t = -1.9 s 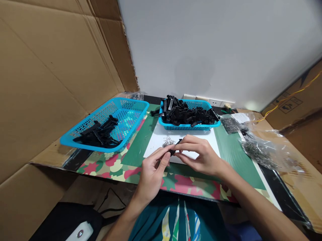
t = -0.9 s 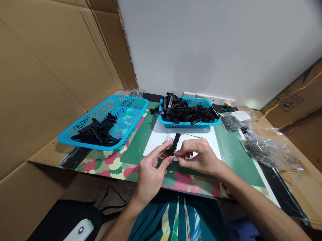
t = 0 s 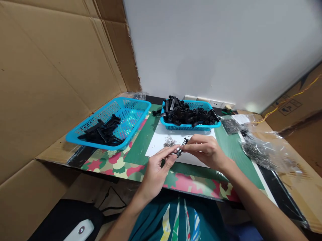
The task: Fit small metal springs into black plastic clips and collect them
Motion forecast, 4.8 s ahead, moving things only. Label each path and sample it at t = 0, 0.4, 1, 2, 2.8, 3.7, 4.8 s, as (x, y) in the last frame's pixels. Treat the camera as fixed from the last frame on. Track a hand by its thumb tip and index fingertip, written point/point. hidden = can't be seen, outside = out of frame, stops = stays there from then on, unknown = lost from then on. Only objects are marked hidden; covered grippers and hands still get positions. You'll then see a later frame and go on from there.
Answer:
black plastic clip: (181, 147) (182, 151) (186, 158) (184, 159) (184, 150) (191, 102) hidden
thin metal pick tool: (198, 137) (198, 137) (194, 138) (187, 143) (193, 142) (187, 147) (187, 147)
left hand: (177, 155)/(179, 145) (177, 158)/(177, 153) (181, 163)/(183, 161) (183, 162)/(185, 162) (176, 157)/(178, 152) (170, 155)/(177, 153) (108, 122)/(105, 126)
right hand: (187, 148)/(180, 151) (194, 141)/(192, 139) (199, 138)/(197, 139) (183, 153)/(186, 156) (195, 143)/(190, 142) (191, 105)/(192, 104) (209, 136)/(209, 139)

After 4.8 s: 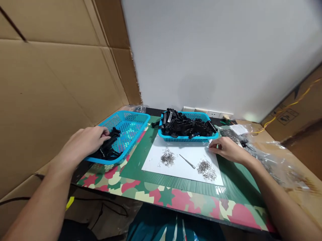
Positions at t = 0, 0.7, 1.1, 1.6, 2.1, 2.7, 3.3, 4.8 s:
black plastic clip: (110, 137) (155, 154) (175, 167) (182, 169) (181, 171) (178, 170) (181, 168) (182, 172)
left hand: (110, 136)/(107, 139) (158, 150)/(161, 148) (182, 165)/(181, 162) (186, 168)/(193, 168) (185, 167)/(188, 174) (184, 166)/(185, 173) (185, 170)/(189, 164) (186, 173)/(188, 167)
right hand: (209, 147)/(209, 151) (205, 155)/(205, 158) (199, 152)/(201, 155) (190, 163)/(189, 167) (188, 165)/(188, 171) (188, 168)/(186, 168) (193, 160)/(195, 165) (195, 159)/(193, 162)

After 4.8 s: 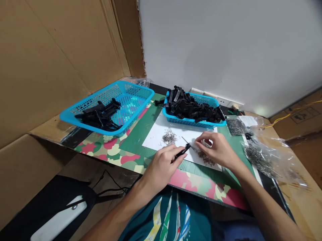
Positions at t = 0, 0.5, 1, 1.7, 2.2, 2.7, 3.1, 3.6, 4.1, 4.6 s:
thin metal pick tool: (188, 143) (188, 143) (192, 137) (193, 142) (194, 145) (193, 149) (194, 147) (192, 148) (190, 151) (192, 146)
right hand: (196, 142)/(194, 145) (195, 144)/(197, 148) (198, 138)/(194, 140) (198, 135)/(194, 139) (193, 146)/(190, 147) (192, 145)/(192, 148) (192, 145)/(192, 149) (192, 146)/(193, 149) (191, 146)/(191, 151) (198, 136)/(192, 136)

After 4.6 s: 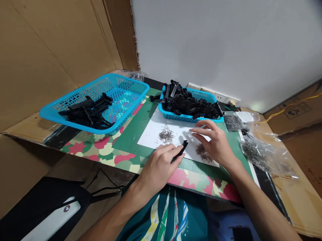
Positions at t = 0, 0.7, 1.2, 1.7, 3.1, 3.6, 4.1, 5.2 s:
black plastic clip: (180, 151) (181, 150) (180, 149) (165, 134) (172, 139) (170, 132) (174, 133) (180, 141)
thin metal pick tool: (191, 144) (193, 136) (193, 130) hidden (180, 141) (179, 150) (179, 160) (188, 149)
left hand: (182, 154)/(186, 147) (184, 154)/(187, 148) (183, 152)/(187, 147) (168, 135)/(169, 131) (174, 143)/(176, 148) (168, 140)/(174, 140) (170, 145)/(172, 127) (176, 147)/(172, 132)
right hand: (196, 133)/(190, 133) (189, 135)/(190, 139) (187, 135)/(188, 140) (186, 130)/(181, 131) (177, 146)/(178, 146) (179, 144)/(179, 146) (180, 148)/(179, 156) (183, 143)/(178, 147)

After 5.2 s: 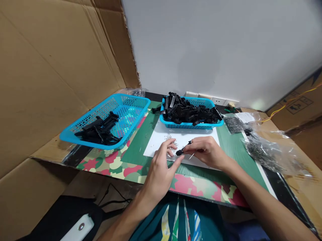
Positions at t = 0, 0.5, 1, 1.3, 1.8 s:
black plastic clip: (184, 149) (181, 154) (180, 154) (180, 154) (178, 146)
thin metal pick tool: (192, 155) (189, 148) (185, 140) (185, 140) hidden
left hand: (180, 154)/(175, 140) (178, 157)/(179, 156) (179, 157)/(179, 157) (178, 158)/(180, 157) (174, 151)/(174, 149)
right hand: (187, 150)/(182, 154) (187, 145)/(180, 147) (178, 145)/(182, 147) (178, 146)/(182, 151) (191, 135)/(189, 137)

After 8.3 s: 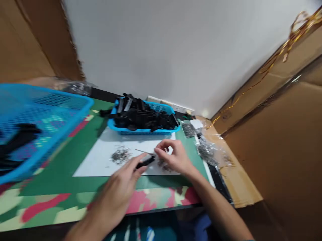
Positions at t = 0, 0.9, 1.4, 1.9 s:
black plastic clip: (145, 162) (147, 170) stops
left hand: (147, 165)/(152, 159) (148, 176)/(151, 167) (150, 180)/(150, 169) (150, 182)/(151, 172)
right hand: (153, 151)/(155, 155) (152, 161)/(155, 166) (152, 162)/(154, 167) (151, 163)/(154, 170)

